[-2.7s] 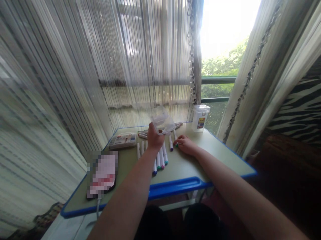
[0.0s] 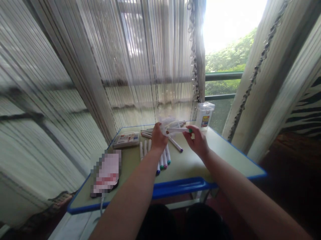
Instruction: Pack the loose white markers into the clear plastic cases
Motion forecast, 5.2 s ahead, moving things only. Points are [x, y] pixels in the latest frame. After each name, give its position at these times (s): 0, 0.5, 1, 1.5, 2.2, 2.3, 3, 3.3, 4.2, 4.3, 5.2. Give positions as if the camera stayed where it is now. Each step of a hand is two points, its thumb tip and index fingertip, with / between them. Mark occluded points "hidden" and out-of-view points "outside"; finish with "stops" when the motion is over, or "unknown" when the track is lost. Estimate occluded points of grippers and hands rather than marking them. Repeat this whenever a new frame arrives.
clear plastic marker case: [170, 127] [171, 126] [171, 126] [167, 125] [166, 125] [167, 125] [162, 123] [163, 124] [165, 126] [165, 126] [169, 127]
white marker with brown cap: [167, 131] [167, 131] [167, 130] [164, 130] [164, 130] [164, 129] [160, 128] [161, 129] [163, 130] [163, 130] hidden
white marker with green cap: [180, 130] [177, 129] [177, 128] [173, 126] [173, 126] [173, 125] [169, 123] [170, 124] [172, 127] [172, 128] [175, 126]
white marker with purple cap: [176, 145] [176, 145] [176, 145] [176, 145] [174, 142] [175, 141] [186, 121] [183, 120] [181, 123] [183, 125] [177, 131]
right hand: [185, 133]/[185, 129] [184, 134]/[182, 127] [184, 133]/[184, 127] [178, 143]/[179, 144] [179, 147]/[181, 146] [181, 143]/[183, 145] [198, 126]/[196, 123] [195, 127]/[194, 125] [190, 130]/[193, 127] [189, 129]/[192, 128] [187, 128]/[187, 130]

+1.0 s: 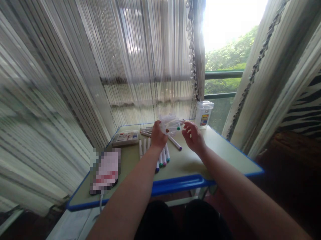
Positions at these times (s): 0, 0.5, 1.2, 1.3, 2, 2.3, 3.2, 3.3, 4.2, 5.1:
clear plastic marker case: [170, 125] [166, 124] [165, 124] [166, 124] [161, 122] [162, 123] [164, 125] [164, 125] [168, 126] [169, 126]
white marker with brown cap: [167, 129] [163, 129] [163, 128] [163, 128] [159, 127] [160, 128] [162, 129] [162, 129] hidden hidden
white marker with green cap: [176, 127] [172, 125] [172, 125] [172, 124] [168, 122] [170, 123] [171, 126] [171, 127] [174, 125] [175, 125]
white marker with purple cap: [175, 143] [175, 143] [173, 140] [174, 139] [185, 119] [182, 118] [178, 122] [180, 123] [176, 129] [173, 129]
left hand: [165, 132]/[163, 124] [163, 131]/[159, 124] [162, 132]/[159, 124] [162, 131]/[159, 124] [160, 132]/[155, 125] [160, 132]/[156, 124] [161, 131]/[157, 124] [161, 131]/[157, 124] [162, 131]/[159, 124] [164, 132]/[161, 124]
right hand: [183, 132]/[183, 126] [177, 142]/[178, 143] [178, 145]/[180, 145] [180, 142]/[182, 143] [197, 125]/[195, 122] [194, 126]/[193, 124] [189, 128]/[191, 126] [188, 128]/[191, 127] [186, 127]/[185, 128] [181, 133]/[180, 129]

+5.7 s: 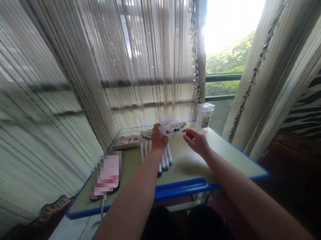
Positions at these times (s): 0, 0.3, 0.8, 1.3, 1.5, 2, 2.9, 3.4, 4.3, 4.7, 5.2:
clear plastic marker case: [170, 127] [167, 125] [166, 126] [164, 125] [163, 127] [167, 127] [169, 128] stops
white marker with brown cap: [167, 131] [164, 130] [164, 131] [162, 130] [160, 129] [164, 131] [166, 132] hidden hidden hidden hidden
white marker with green cap: [177, 129] [174, 126] [174, 128] [172, 126] [170, 126] [174, 128] [176, 130] hidden hidden hidden hidden
white marker with teal cap: [169, 155] [169, 155] [171, 153] [177, 150] [176, 151] [180, 145] [185, 139] [189, 134] [185, 136] [186, 137] [188, 138]
right hand: [185, 136]/[182, 134] [182, 139]/[180, 141] [175, 148]/[169, 148] [174, 158]/[173, 150] [177, 164]/[173, 149] [183, 153]/[181, 150] unknown

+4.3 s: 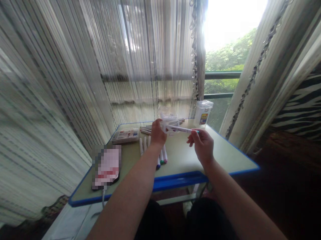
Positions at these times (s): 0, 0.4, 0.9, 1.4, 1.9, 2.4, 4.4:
clear plastic marker case: [170, 125] [169, 124] [169, 124] [172, 125] [176, 125] [176, 126] [159, 117]
white marker with teal cap: [184, 130] [184, 131] [186, 133] [178, 133] [180, 136] [177, 135] [153, 116]
left hand: [164, 130]/[163, 121] [163, 130]/[162, 121] [163, 129]/[162, 121] [165, 130]/[166, 122] [167, 130]/[169, 123] [169, 130]/[170, 123] [160, 125]/[155, 121]
right hand: [192, 131]/[191, 132] [192, 134]/[192, 132] [195, 135]/[194, 133] [182, 138]/[182, 135] [180, 139]/[179, 136] [179, 139]/[178, 135] [174, 154]/[166, 151]

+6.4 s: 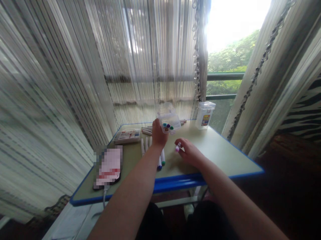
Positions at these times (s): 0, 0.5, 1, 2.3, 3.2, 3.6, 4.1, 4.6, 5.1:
clear plastic marker case: [170, 121] [171, 123] [171, 123] [173, 125] [175, 126] [175, 125] [170, 122] [161, 117] [150, 137]
white marker with brown cap: [167, 127] [168, 129] [168, 130] [173, 130] [175, 132] [174, 131] [170, 127] [161, 123] [150, 143]
white marker with green cap: [171, 127] [173, 128] [173, 128] hidden [181, 133] [180, 131] [177, 126] [169, 121] [158, 141]
white marker with purple cap: [168, 125] [170, 126] [170, 126] [176, 130] [178, 132] [177, 131] [174, 126] [165, 122] [154, 142]
white marker with teal cap: [165, 124] [166, 125] [166, 125] [169, 130] [172, 132] [170, 131] [166, 128] [157, 125] [145, 145]
white marker with pink cap: [179, 147] [196, 133] [200, 134] [187, 136] [185, 132] [181, 128] [175, 122] [166, 117] [155, 140]
left hand: [165, 129]/[164, 123] [166, 129]/[165, 124] [165, 129]/[165, 124] [169, 128]/[166, 121] [170, 129]/[168, 122] [170, 128]/[166, 122] [165, 126]/[162, 120] [160, 123]/[156, 115] [148, 141]/[145, 135]
right hand: [179, 149]/[176, 146] [193, 136]/[197, 134] [197, 138]/[203, 136] [190, 142]/[192, 140] [189, 139]/[189, 134] [188, 138]/[189, 129] [180, 146]/[178, 147] [169, 159]/[159, 156] [173, 156]/[164, 152]

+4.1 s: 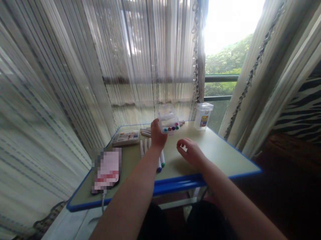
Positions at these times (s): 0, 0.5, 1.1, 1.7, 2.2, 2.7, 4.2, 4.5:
clear plastic marker case: [169, 123] [160, 118] [149, 139] [147, 141] [145, 141] [146, 141] [150, 143] [151, 142]
white marker with brown cap: [169, 128] [160, 125] [149, 145] [147, 148] [145, 147] [147, 149] [150, 148] [150, 149]
white marker with green cap: [176, 127] [168, 122] [158, 142] [156, 145] [154, 144] [155, 145] [159, 146] [159, 147]
white marker with purple cap: [173, 127] [164, 123] [153, 143] [152, 146] [149, 146] [151, 147] [155, 148] [155, 148]
white marker with teal cap: [165, 129] [156, 126] [144, 147] [142, 150] [140, 150] [142, 151] [145, 150] [145, 150]
white marker with pink cap: [175, 123] [165, 119] [156, 139] [154, 141] [151, 142] [152, 142] [156, 143] [157, 144]
white marker with dark green cap: [162, 158] [161, 154] [165, 160] [166, 169] [161, 191] stops
white marker with blue cap: [159, 164] [159, 164] [159, 164] [159, 164] [159, 164] [160, 164] [169, 159] [177, 159]
left hand: [164, 127]/[161, 122] [159, 124]/[155, 116] [147, 143]/[144, 136] [146, 147]/[141, 138] [142, 146]/[136, 139] [146, 148]/[139, 140] [147, 148]/[144, 142] [146, 147]/[144, 142]
right hand: [179, 147]/[178, 148] [168, 161]/[159, 158] [172, 157]/[163, 153] [171, 157]/[165, 154] [166, 164]/[159, 160] [168, 162]/[161, 157] [177, 161]/[168, 158] [178, 156]/[177, 154]

